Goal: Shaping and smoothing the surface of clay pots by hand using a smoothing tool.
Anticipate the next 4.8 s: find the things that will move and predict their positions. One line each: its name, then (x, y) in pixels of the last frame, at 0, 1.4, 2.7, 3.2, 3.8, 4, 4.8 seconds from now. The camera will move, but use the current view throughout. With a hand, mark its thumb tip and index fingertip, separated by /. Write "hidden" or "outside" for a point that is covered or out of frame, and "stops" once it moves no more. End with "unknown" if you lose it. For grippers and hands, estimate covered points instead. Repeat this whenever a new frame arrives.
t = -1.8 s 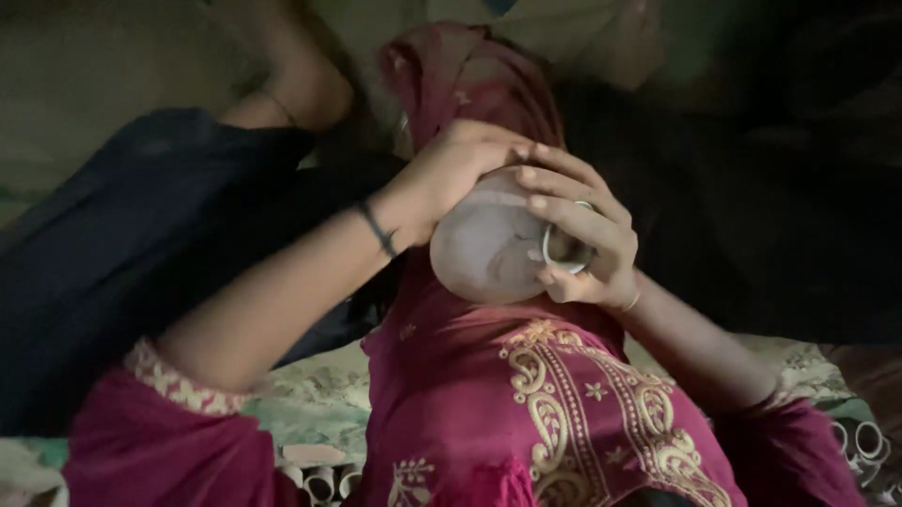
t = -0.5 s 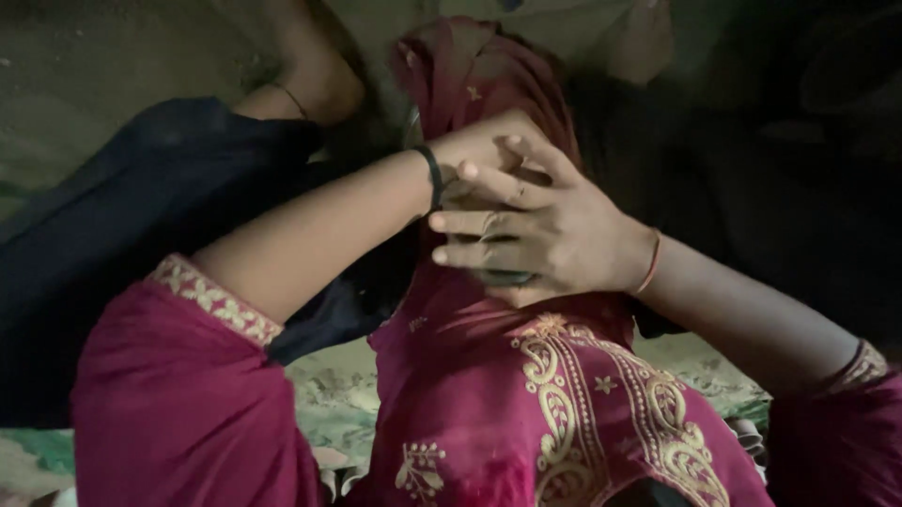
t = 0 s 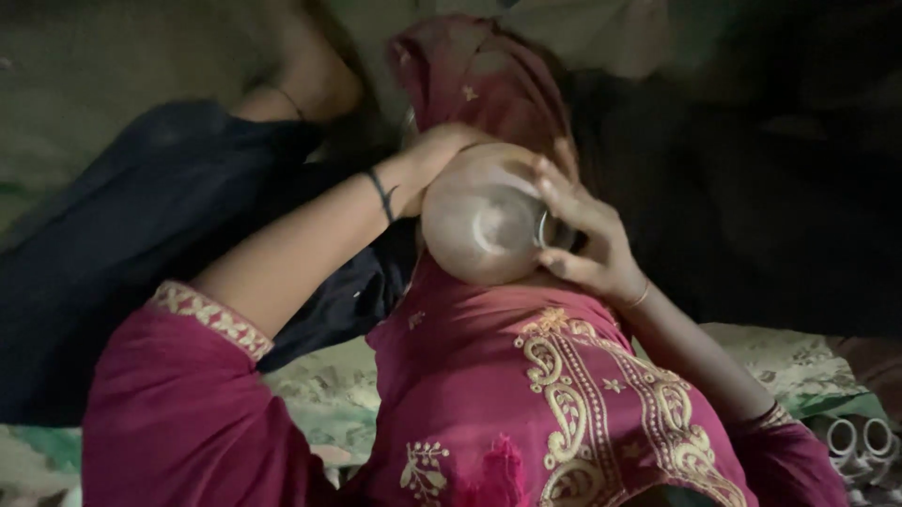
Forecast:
small clay pot: (490, 214) (604, 110) (586, 121) (561, 105) (556, 120) (559, 116) (605, 134)
metal ring smoothing tool: (560, 225) (733, 95) (620, 176) (614, 163) (613, 175) (608, 170) (645, 178)
left hand: (494, 144)/(523, 161) (550, 94)/(536, 137) (549, 137)/(537, 173) (516, 80)/(504, 132) (490, 86)/(514, 125) (493, 81)/(499, 145) (546, 145)/(558, 125)
right hand: (539, 259)/(539, 182) (698, 120)/(782, 17) (562, 174)/(628, 98) (583, 148)/(615, 94) (568, 166)/(623, 102) (568, 168)/(616, 103) (563, 100)/(592, 63)

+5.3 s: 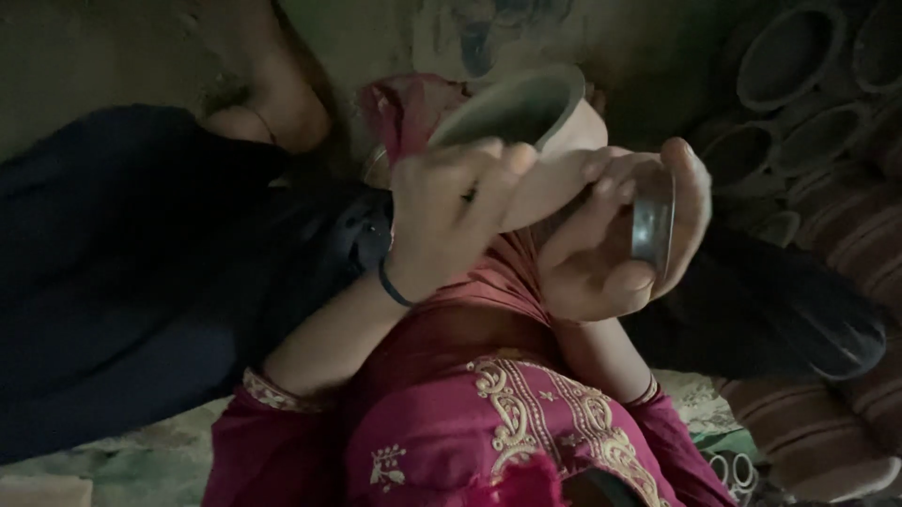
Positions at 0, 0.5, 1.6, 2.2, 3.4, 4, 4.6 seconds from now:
small clay pot: (526, 148) (536, 165) (526, 162) (518, 160) (515, 137) (511, 147) (573, 155)
metal ring smoothing tool: (651, 228) (546, 209) (544, 189) (558, 208) (550, 238) (525, 246) (560, 232)
left hand: (521, 149)/(489, 195) (505, 158)/(507, 197) (491, 134)/(488, 174) (461, 98)/(462, 173) (436, 95)/(489, 90) (440, 110)/(496, 109) (552, 187)/(553, 198)
right hand: (646, 310)/(690, 179) (527, 188)/(566, 159) (523, 196)/(553, 142) (534, 198)/(570, 157) (518, 222)/(563, 189) (503, 224)/(539, 192) (667, 93)/(645, 46)

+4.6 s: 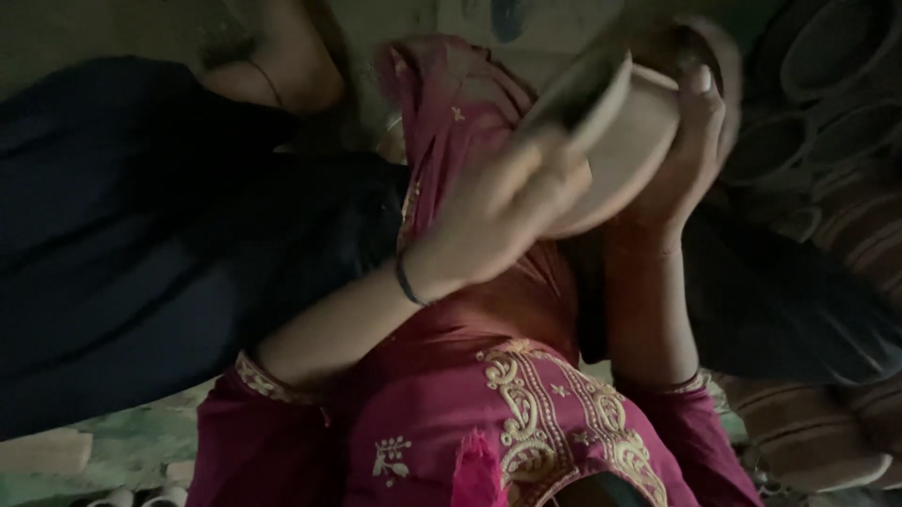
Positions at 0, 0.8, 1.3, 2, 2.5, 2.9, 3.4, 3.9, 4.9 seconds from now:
small clay pot: (599, 145) (548, 186) (554, 154) (567, 174) (544, 172) (531, 171) (552, 178) (572, 211) (568, 191)
metal ring smoothing tool: (579, 226) (651, 206) (508, 264) (680, 121) (630, 183) (539, 241) (548, 247) (623, 128) (626, 126)
left hand: (573, 178)/(571, 189) (487, 114)/(524, 151) (486, 110)/(510, 167) (570, 239)/(547, 248) (522, 209)/(513, 233) (522, 176)/(549, 194) (500, 161)/(545, 204) (568, 277)/(536, 277) (598, 248)/(595, 230)
right hand: (709, 83)/(687, 28) (633, 237)/(656, 137) (470, 289)/(487, 218) (728, 102)/(652, 82) (563, 167)/(606, 106) (500, 222)/(559, 162) (507, 244)/(578, 174) (655, 110)/(593, 125) (663, 102)/(601, 89)

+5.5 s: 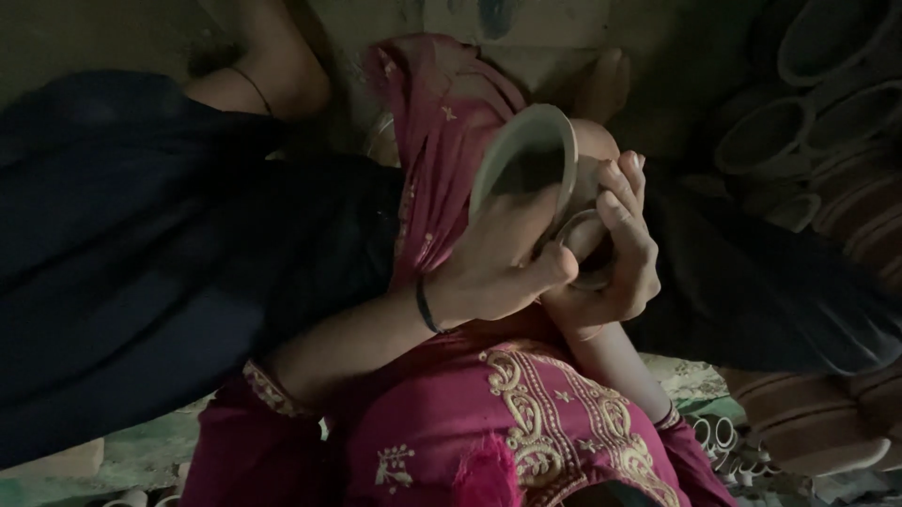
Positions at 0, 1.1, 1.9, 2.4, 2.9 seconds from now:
small clay pot: (544, 186) (532, 169) (534, 180) (542, 195) (553, 189)
metal ring smoothing tool: (586, 246) (589, 245) (619, 204) (626, 221) (628, 143)
left hand: (569, 263)/(591, 201) (538, 231)/(562, 218) (562, 274)/(570, 244) (567, 266)/(546, 254) (570, 234)/(582, 225)
right hand: (539, 238)/(606, 196) (544, 251)/(602, 196) (567, 195)/(605, 136) (569, 207)/(604, 153) (629, 125)/(601, 118)

